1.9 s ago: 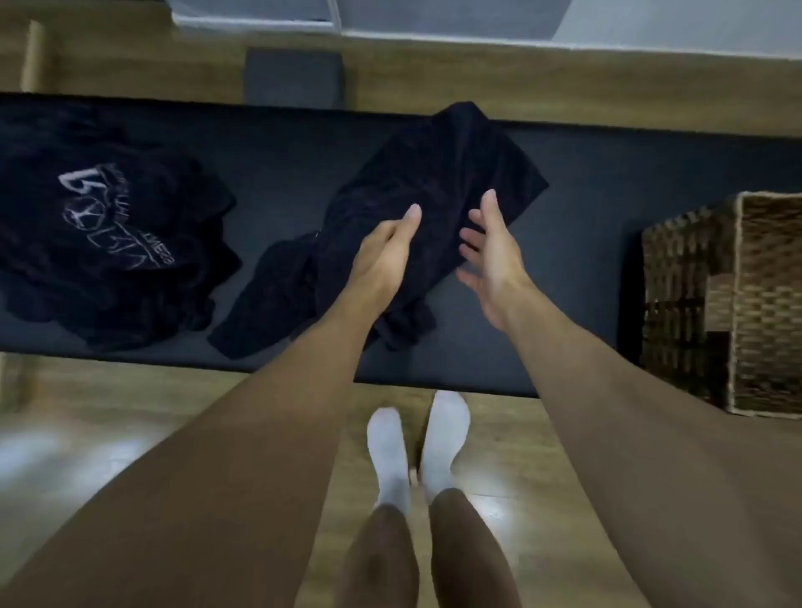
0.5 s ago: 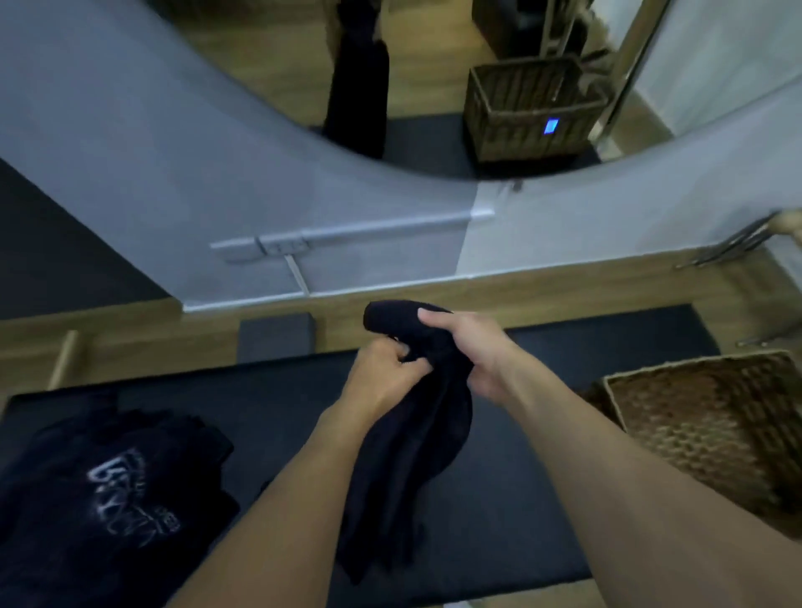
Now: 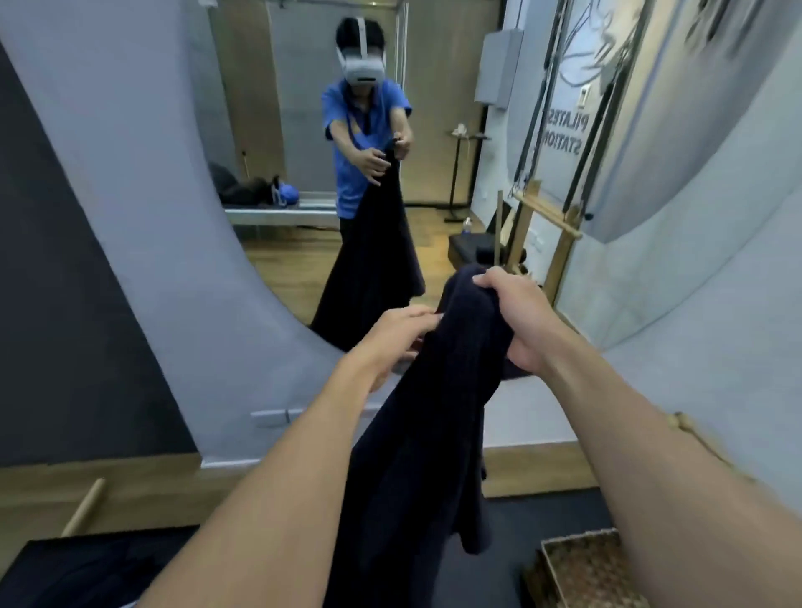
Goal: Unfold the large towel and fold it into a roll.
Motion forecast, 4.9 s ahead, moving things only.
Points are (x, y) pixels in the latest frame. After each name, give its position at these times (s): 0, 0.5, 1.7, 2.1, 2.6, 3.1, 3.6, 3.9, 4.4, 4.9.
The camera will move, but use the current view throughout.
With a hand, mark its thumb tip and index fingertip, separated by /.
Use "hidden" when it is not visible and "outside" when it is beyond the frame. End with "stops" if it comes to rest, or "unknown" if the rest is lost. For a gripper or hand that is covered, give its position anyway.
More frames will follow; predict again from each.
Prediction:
large navy towel: (414, 458) (453, 367) (389, 354) (393, 339) (398, 356) (389, 389) (393, 399) (387, 294) (423, 163) hidden
left hand: (446, 314)/(452, 311) (483, 124)/(510, 121) (235, 168)/(224, 160) (177, 96)/(196, 96) (186, 169)/(211, 159) (241, 235)/(233, 246) (279, 275)/(292, 257) (249, 110)/(266, 80) outside unknown
right hand: (472, 280)/(461, 287) (487, 265)/(475, 245) (501, 111)/(507, 141) (523, 203)/(526, 207) (566, 185)/(551, 177) (547, 186)/(549, 187) (495, 277)/(496, 281) (516, 123)/(532, 96) outside unknown

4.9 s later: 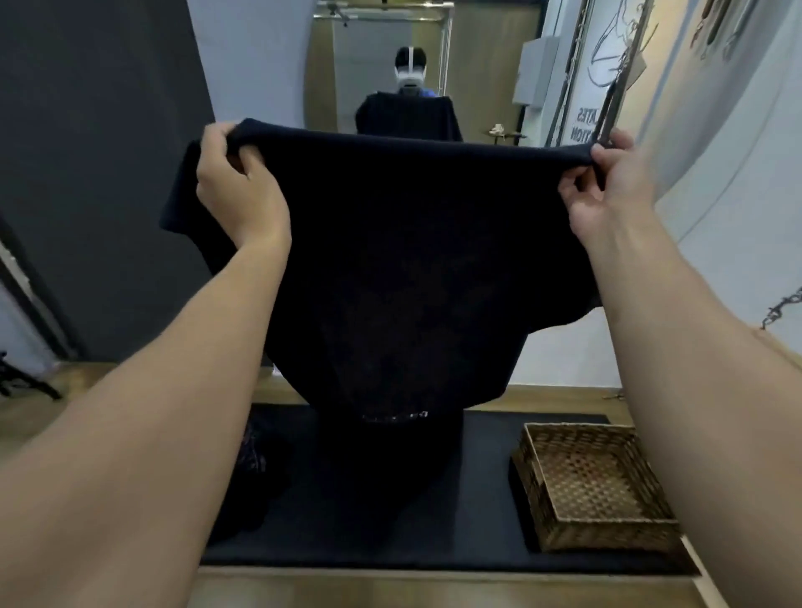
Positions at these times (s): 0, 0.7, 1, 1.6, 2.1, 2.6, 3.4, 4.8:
large navy towel: (401, 307) (404, 478) (399, 450) (386, 472) (384, 476) (385, 500) (385, 492) (387, 325)
left hand: (234, 153)/(251, 135) (298, 415)/(300, 405) (323, 406)/(321, 398) (342, 393)/(341, 393) (338, 532)/(341, 536) (308, 571)/(315, 582) (321, 558)/(319, 557) (277, 303)/(274, 320)
right hand: (582, 164)/(603, 133) (511, 412)/(514, 413) (477, 403)/(478, 399) (434, 391)/(433, 387) (433, 525)/(430, 525) (459, 572)/(453, 592) (456, 555)/(456, 557) (477, 308)/(481, 312)

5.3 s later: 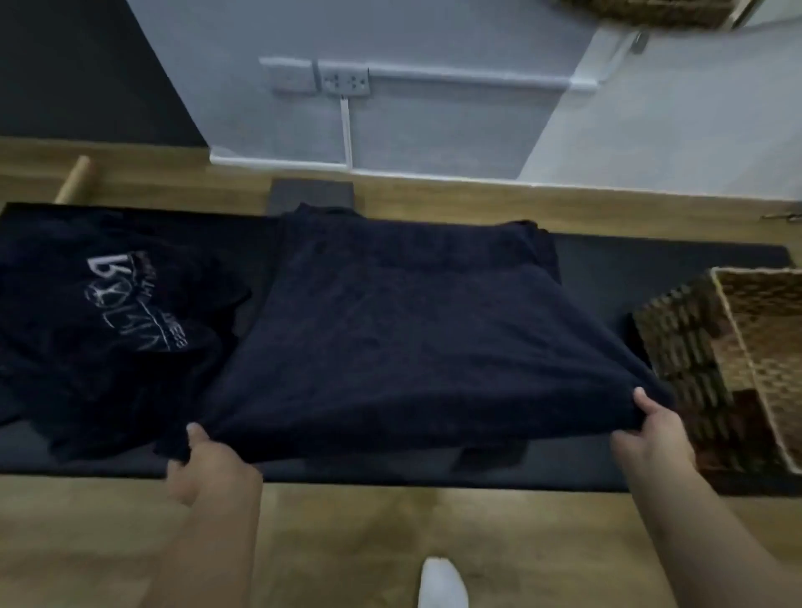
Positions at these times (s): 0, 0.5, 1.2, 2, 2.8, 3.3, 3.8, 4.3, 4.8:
large navy towel: (431, 217) (413, 361) (417, 312) (409, 282) (397, 369) (381, 385) (439, 328) (429, 345) (407, 381)

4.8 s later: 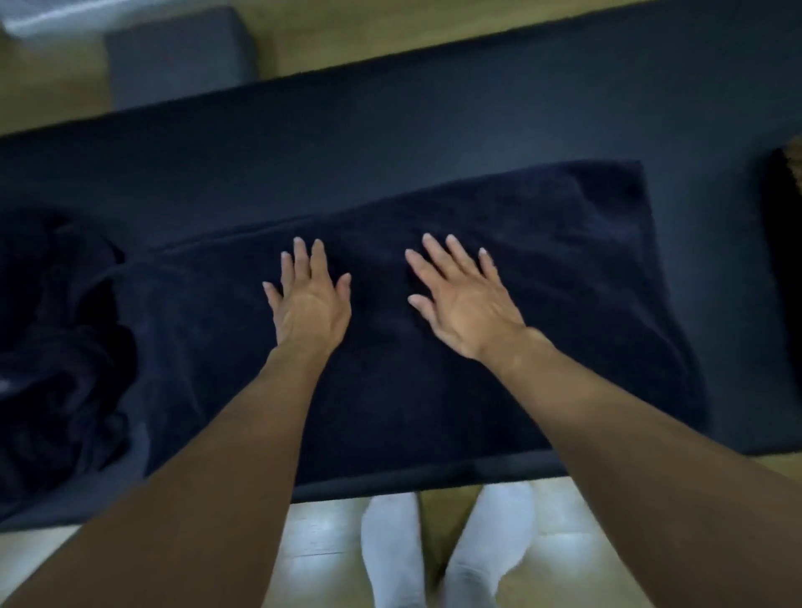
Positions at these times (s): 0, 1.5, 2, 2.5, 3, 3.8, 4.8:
large navy towel: (395, 332) (372, 324) (378, 276) (332, 325) (290, 362) hidden (443, 293)
left hand: (335, 276)/(304, 242) (129, 363)/(117, 379) (328, 336)/(317, 348) (304, 401)/(286, 406) (247, 427)/(254, 412) unknown
right hand: (418, 291)/(416, 246) (353, 186)/(365, 163) (464, 226)/(506, 197) (477, 430)/(492, 409) (446, 373)/(453, 380) unknown

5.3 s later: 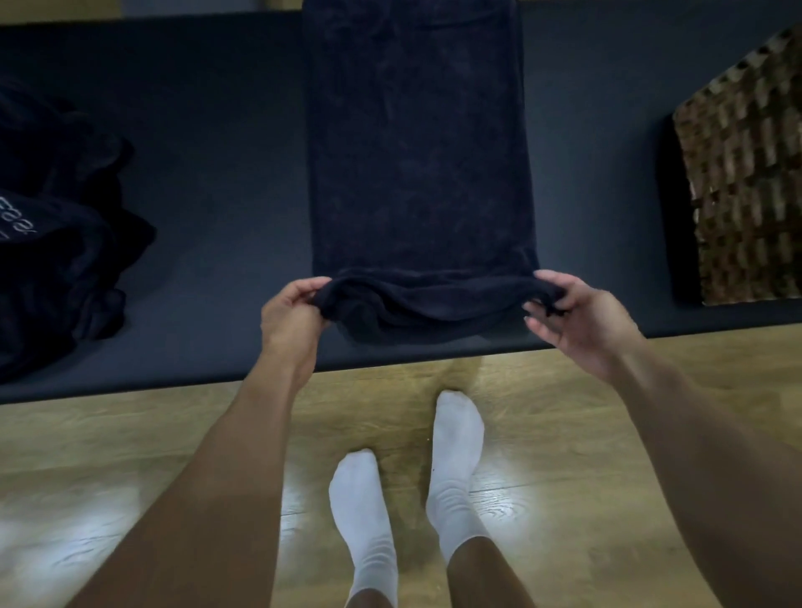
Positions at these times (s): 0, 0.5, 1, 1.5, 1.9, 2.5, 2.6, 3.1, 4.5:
large navy towel: (422, 176) (422, 166) (423, 203) (422, 196) (416, 198) (406, 210) (403, 208) (408, 204) (395, 204)
left hand: (321, 320)/(332, 286) (326, 286)/(323, 311) (325, 313)/(322, 300) (349, 332)/(349, 306) (357, 288)/(354, 283) (386, 291)/(371, 265) (388, 315)/(388, 273) (377, 265)/(388, 268) (368, 271)/(376, 236)
right hand: (553, 307)/(535, 277) (538, 288)/(546, 299) (510, 323)/(516, 310) (499, 346)/(504, 318) (504, 311)/(496, 294) (482, 251)/(483, 251) (481, 250)/(479, 245) (443, 289)/(432, 253) (430, 279)/(415, 222)

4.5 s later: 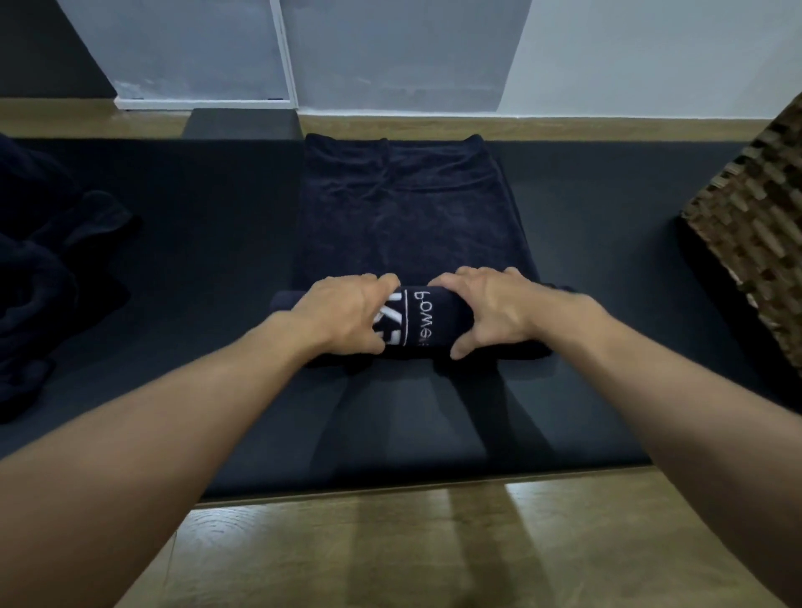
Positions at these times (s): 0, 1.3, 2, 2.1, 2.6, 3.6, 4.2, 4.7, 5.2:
large navy towel: (411, 263) (418, 274) (427, 276) (426, 275) (428, 283) (429, 290) (430, 286) stops
left hand: (375, 344)/(387, 303) (388, 335)/(394, 295) (392, 335)/(402, 282) (387, 338)/(403, 266) (388, 335)/(403, 278) (402, 325)/(403, 280) (414, 320)/(414, 265) (405, 318)/(412, 268) (393, 309)/(418, 229)
right hand: (454, 355)/(433, 289) (456, 356)/(434, 270) (451, 335)/(440, 272) (450, 329)/(439, 282) (452, 332)/(441, 272) (461, 336)/(445, 262) (451, 321)/(439, 248) (446, 333)/(438, 249) (434, 316)/(444, 263)

